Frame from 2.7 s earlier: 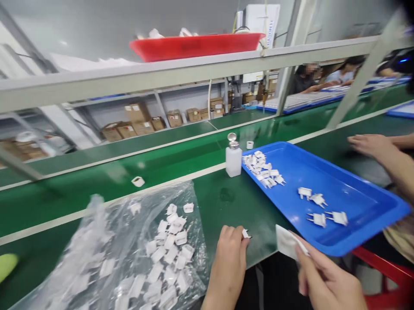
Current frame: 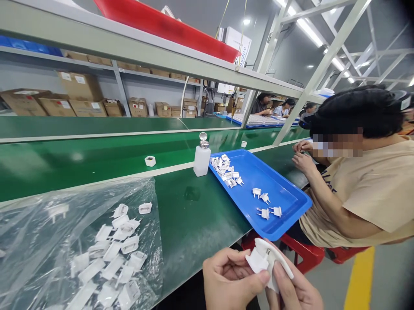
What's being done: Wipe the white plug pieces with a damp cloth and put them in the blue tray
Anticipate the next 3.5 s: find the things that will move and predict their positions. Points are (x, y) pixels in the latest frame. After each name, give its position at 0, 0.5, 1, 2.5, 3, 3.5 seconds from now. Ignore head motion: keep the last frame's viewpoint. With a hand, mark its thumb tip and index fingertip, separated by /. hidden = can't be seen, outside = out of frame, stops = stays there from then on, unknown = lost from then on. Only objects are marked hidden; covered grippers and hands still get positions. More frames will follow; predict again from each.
white wiping cloth: hidden (287, 248) (256, 255) hidden hidden hidden
white two-pin plug piece: (257, 260) (256, 251) (255, 242) (268, 225) stops
left hand: (272, 271)/(252, 262) (248, 243)/(260, 255) (247, 244)/(252, 246) (230, 236)/(228, 212) (153, 216)/(159, 211) (183, 236)/(193, 228)

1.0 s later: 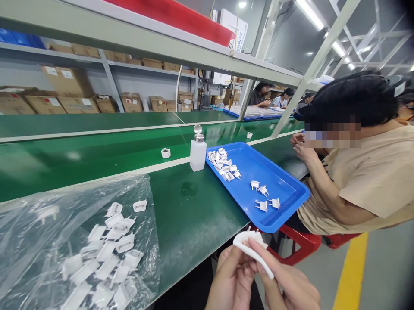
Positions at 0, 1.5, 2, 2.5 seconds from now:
white two-pin plug piece: (252, 237) (265, 219) stops
left hand: (244, 239)/(250, 241) (227, 231)/(225, 206) (147, 214)/(153, 209) (180, 233)/(190, 224)

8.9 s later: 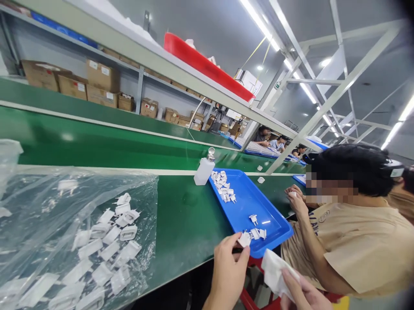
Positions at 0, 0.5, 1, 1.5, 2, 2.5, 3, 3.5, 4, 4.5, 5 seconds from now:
white wiping cloth: hidden hidden hidden (225, 218) (239, 222) (233, 227) (222, 230) (224, 210) (232, 190) (218, 181) (218, 181)
white two-pin plug piece: (245, 239) (272, 241) (272, 241) (272, 241) (272, 241) (272, 241) (272, 241) (272, 241) hidden hidden hidden
left hand: (248, 246)/(246, 233) (249, 234)/(249, 213) (157, 236)/(164, 219) (209, 173)/(211, 170) (242, 214)/(230, 205) (232, 214)/(221, 206) (231, 221)/(218, 223) (216, 208)/(212, 206) (209, 170)/(203, 163) (200, 168)/(212, 156) (195, 164)/(213, 153)

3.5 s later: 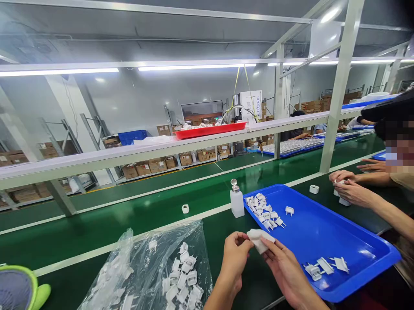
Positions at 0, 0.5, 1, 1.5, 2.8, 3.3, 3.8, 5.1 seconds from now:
white wiping cloth: (259, 239) (267, 214) (250, 208) (249, 210) (260, 234) (259, 281) hidden (251, 277)
white two-pin plug piece: hidden hidden hidden hidden hidden hidden (211, 247) (244, 281)
left hand: (252, 239)/(249, 237) (241, 198)/(234, 193) (230, 201)/(236, 187) (223, 201)/(234, 185) (237, 212)/(226, 202) (192, 245)/(187, 238) (214, 252)/(216, 242) (237, 279)/(249, 273)
right hand: (262, 236)/(259, 232) (267, 207)/(265, 208) (254, 199)/(251, 199) (251, 198)/(248, 198) (260, 231)/(258, 230) (262, 277)/(258, 273) unknown

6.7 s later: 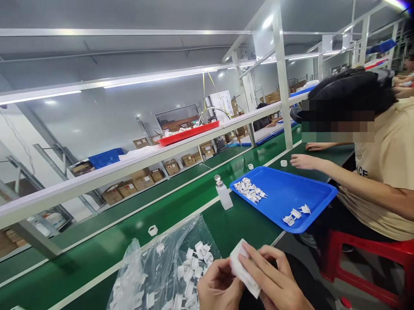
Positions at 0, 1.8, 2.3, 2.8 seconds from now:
white wiping cloth: (244, 268) (290, 218) (279, 229) (269, 238)
white two-pin plug piece: hidden (264, 225) (287, 217) (287, 217)
left hand: (247, 266)/(237, 262) (266, 225)/(265, 220) (227, 243)/(227, 240) (228, 244)/(232, 244)
right hand: (259, 279)/(243, 259) (287, 222)/(285, 222) unknown

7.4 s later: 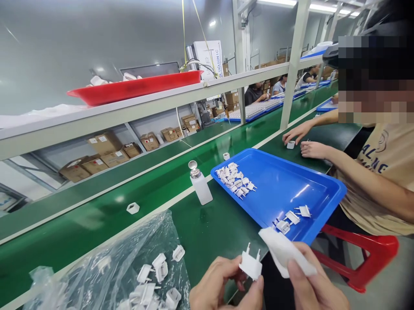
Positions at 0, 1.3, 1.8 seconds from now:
white two-pin plug piece: hidden (241, 256) (270, 201)

